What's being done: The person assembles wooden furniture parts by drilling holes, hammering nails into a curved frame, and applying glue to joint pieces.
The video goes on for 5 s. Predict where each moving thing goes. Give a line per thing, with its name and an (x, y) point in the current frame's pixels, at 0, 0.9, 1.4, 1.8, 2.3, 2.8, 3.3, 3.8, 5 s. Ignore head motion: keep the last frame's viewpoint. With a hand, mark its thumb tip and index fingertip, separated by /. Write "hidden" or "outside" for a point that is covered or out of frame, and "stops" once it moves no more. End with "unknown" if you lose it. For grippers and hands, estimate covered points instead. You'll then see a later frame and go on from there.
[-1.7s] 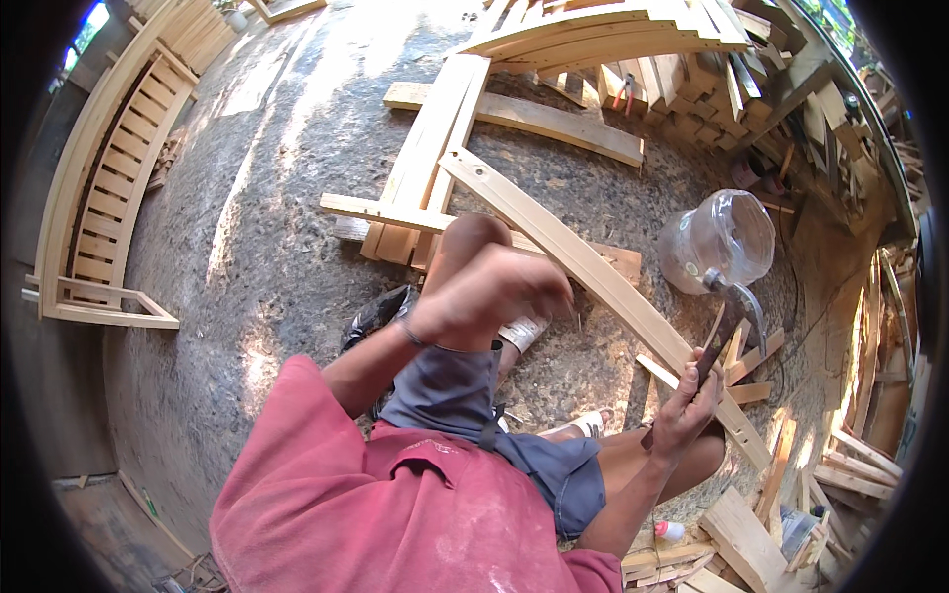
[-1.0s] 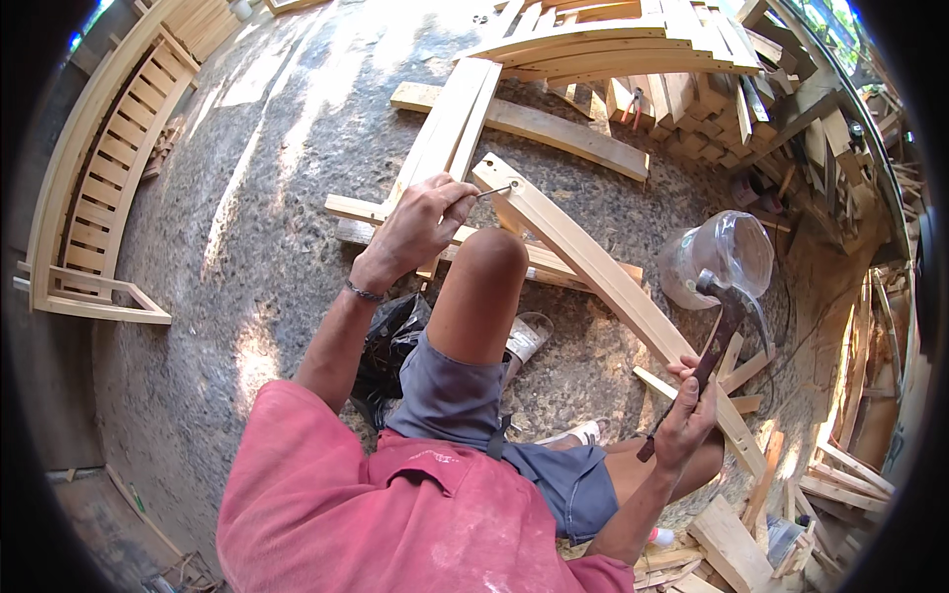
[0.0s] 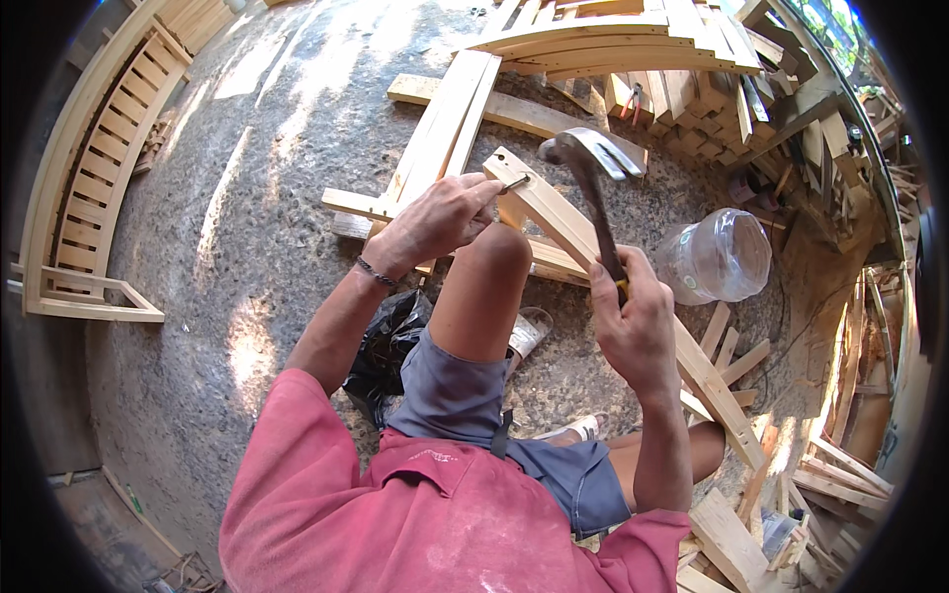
claw hammer: (603, 230) (601, 184) (581, 216) (883, 334) (617, 243) (687, 354) (694, 424) (705, 494) (693, 495)
long metal nail: (513, 184) (517, 186) (522, 189) (518, 187) (508, 194) (515, 210) (522, 226) hidden (757, 457)
left hand: (487, 209)/(500, 187) (490, 208)/(491, 198) (493, 210)/(493, 203) (492, 206)/(496, 201) (480, 219)/(488, 201) (498, 238)/(504, 221) (500, 236)/(515, 215) (716, 426)/(724, 422) (752, 455)/(755, 448)
right hand: (598, 270)/(602, 265) (600, 221)/(606, 237) (587, 242)/(595, 253) (824, 317)/(799, 290) (611, 262)/(611, 284) (674, 363)/(662, 371) (676, 430)/(670, 423) (701, 500)/(695, 481) (688, 497)/(680, 483)

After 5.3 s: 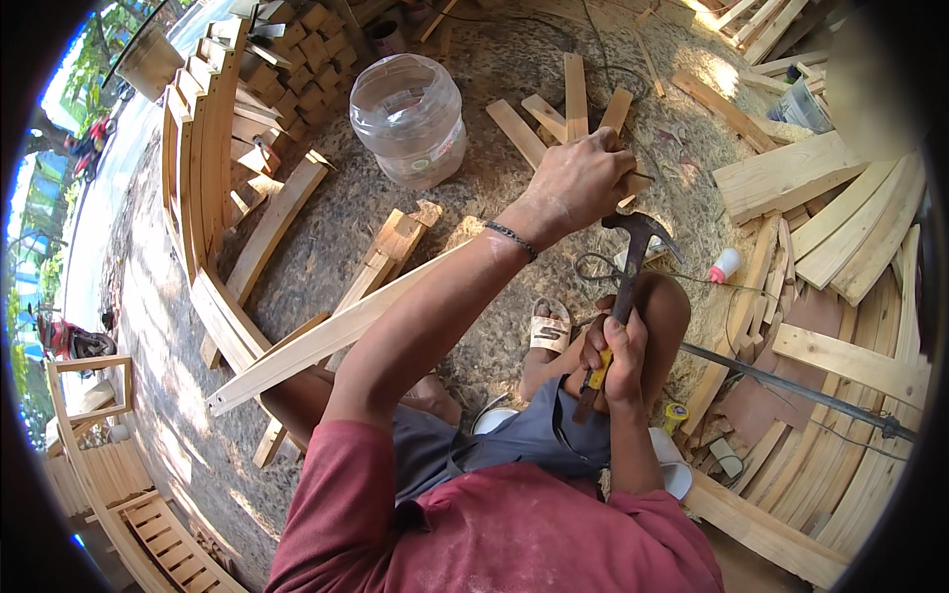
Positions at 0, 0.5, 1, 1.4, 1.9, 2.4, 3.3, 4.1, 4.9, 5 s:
claw hammer: (623, 299) (632, 296) (625, 291) (628, 290) (654, 287) (624, 280) (859, 414) (623, 302) (602, 309) (593, 303)
long metal nail: (641, 175) (633, 163) (624, 175) (549, 214) (551, 211) (554, 211) (554, 212) (557, 214) (533, 223) (530, 221)
left hand: (628, 184)/(623, 172) (608, 165)/(615, 156) (601, 174)/(604, 166) (528, 219)/(531, 208) (525, 223)/(533, 208) (530, 224)/(538, 209) (527, 225)/(533, 213) (535, 230)/(537, 212) (522, 234)/(516, 217) (522, 234)/(517, 217)
right hand: (610, 317)/(601, 305) (625, 307)/(611, 298) (614, 301)/(605, 291) (616, 303)/(607, 292) (625, 314)/(623, 303) (614, 301)/(614, 311) (839, 425)/(814, 360) (609, 318)/(600, 328) (580, 331)/(577, 331) (576, 325)/(574, 324)

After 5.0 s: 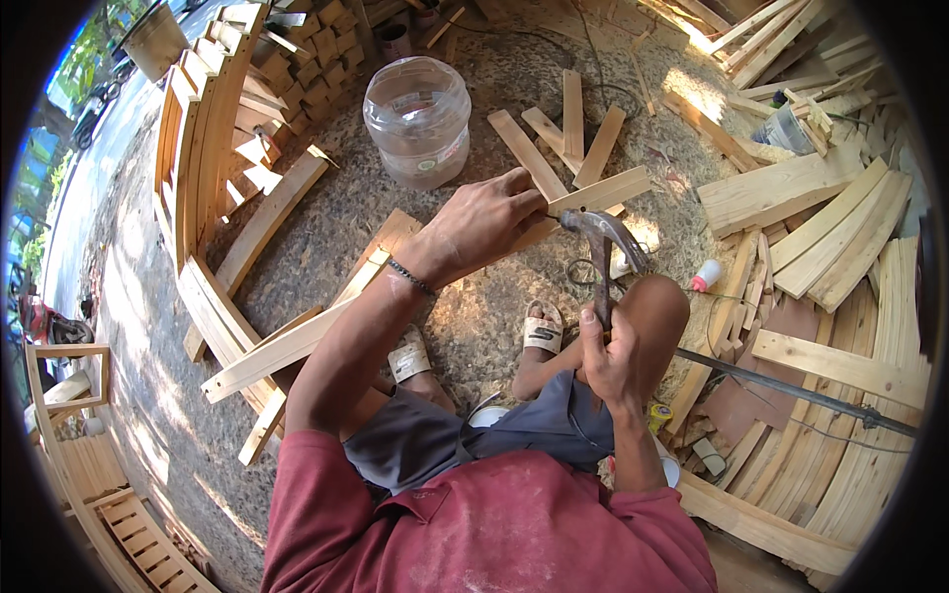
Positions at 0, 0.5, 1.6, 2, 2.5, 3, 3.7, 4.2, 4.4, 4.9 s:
claw hammer: (602, 294) (620, 280) (607, 288) (616, 288) (609, 280) (611, 289) (632, 285) (616, 285) (603, 291) (591, 289)
right hand: (588, 312)/(584, 313) (599, 297)/(594, 297) (592, 307)/(585, 307) (599, 307)/(593, 309) (603, 302)/(599, 307) (601, 306)/(597, 313) (609, 312)/(601, 318) (598, 306)/(592, 313) (592, 308)/(586, 319) (577, 302)/(573, 313)

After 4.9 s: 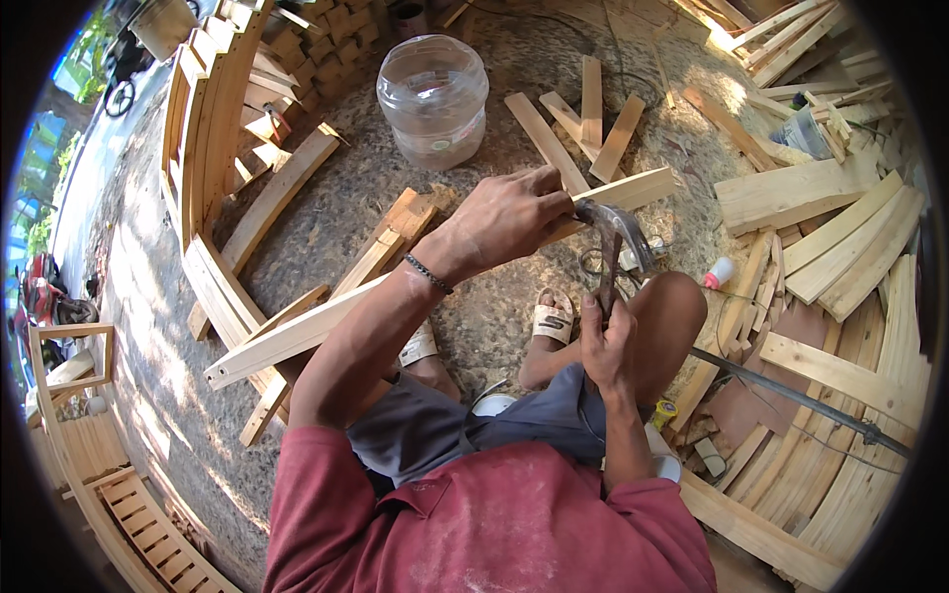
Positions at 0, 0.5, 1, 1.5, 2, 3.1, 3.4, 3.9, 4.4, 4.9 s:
claw hammer: (607, 282) (655, 284) (629, 284) (617, 286) (663, 281) (647, 260) (648, 261) (646, 262) (617, 247) (578, 236)
long metal nail: (577, 219) (578, 217) (582, 218) (576, 220) (569, 214) (573, 203) (579, 206) (590, 281) hidden hidden
left hand: (569, 225)/(563, 210) (570, 222)/(561, 205) (569, 223)/(563, 206) (565, 224)/(560, 208) (562, 222)/(553, 206) (555, 212)/(557, 192) (560, 214)/(562, 194) (561, 294)/(567, 280) (519, 297)/(523, 296) (580, 258)/(560, 247)
right hand: (592, 294)/(587, 306) (629, 307)/(620, 309) (607, 299)/(601, 306) (601, 307)/(590, 319) (648, 287)/(636, 307) (624, 271)/(618, 279) (623, 269)/(620, 277) (618, 265)/(620, 272) (593, 256)/(600, 265) (565, 255)/(575, 261)

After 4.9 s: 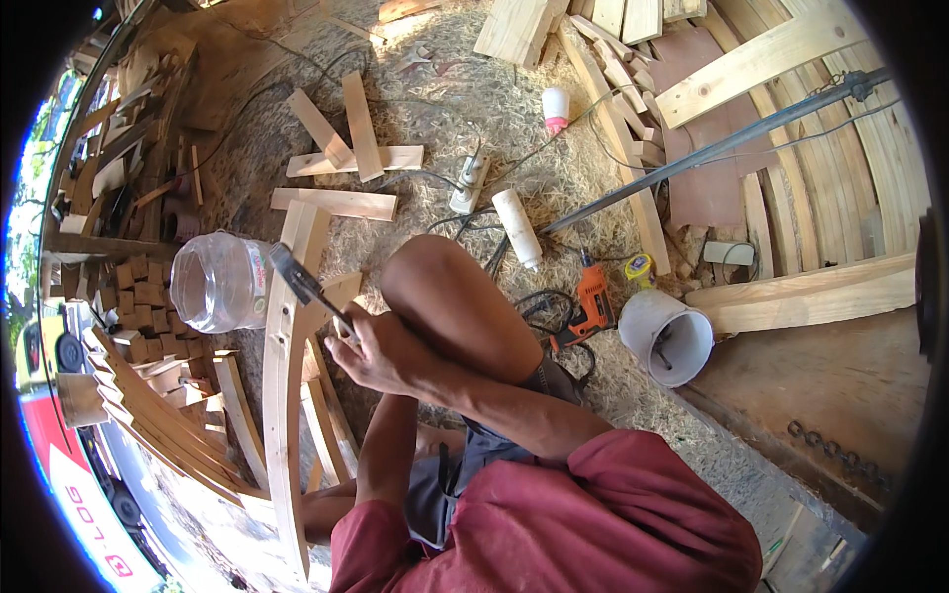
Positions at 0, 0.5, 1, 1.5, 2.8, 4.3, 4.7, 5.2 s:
claw hammer: (329, 308) (329, 292) (378, 282) (373, 276) (379, 272) (383, 286) (278, 249) (106, 358)
wooden frame with two crosspieces: (283, 363) (283, 363) (283, 363) (283, 363) (283, 363) (135, 547) (160, 545) (254, 492)
left hand: (354, 316)/(342, 318) (396, 310)/(387, 304) (353, 462)/(341, 432) (320, 522)/(320, 510) (479, 517)/(482, 513) unknown
right hand: (337, 333)/(350, 325) (333, 335)/(345, 325) (360, 309)/(377, 308) (352, 293)/(369, 288) (356, 290)/(374, 282) (363, 313)/(380, 312) (248, 275)/(254, 260) (30, 340)/(54, 326)

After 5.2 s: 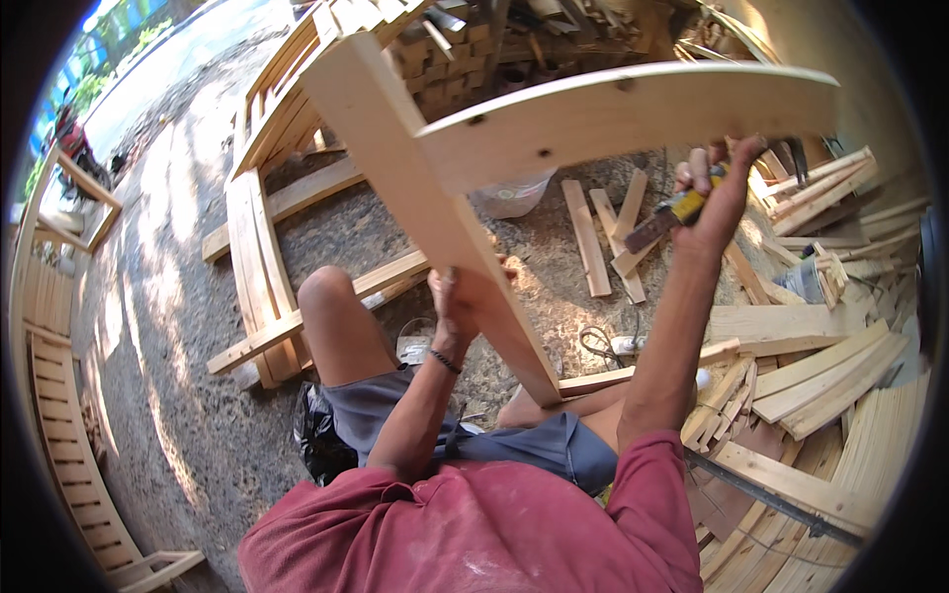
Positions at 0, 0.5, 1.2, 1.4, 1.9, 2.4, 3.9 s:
claw hammer: (712, 185) (669, 225) (526, 290) (524, 290) (540, 299) (670, 466) hidden
wooden frame with two crosspieces: (445, 237) (463, 258) (505, 339) (501, 326) (509, 316) (537, 327) (514, 305)
left hand: (450, 269)/(483, 251) (477, 282)/(500, 278) (492, 344)/(482, 351) (466, 290)/(459, 280) (483, 231)/(469, 223) (442, 221)/(439, 221) (434, 242)/(431, 238)
right hand: (763, 148)/(726, 131) (696, 159)/(675, 162) (501, 290)/(514, 290) (496, 284)/(508, 280) (528, 306)/(529, 303) (659, 459)/(663, 449) (615, 387)/(613, 397)

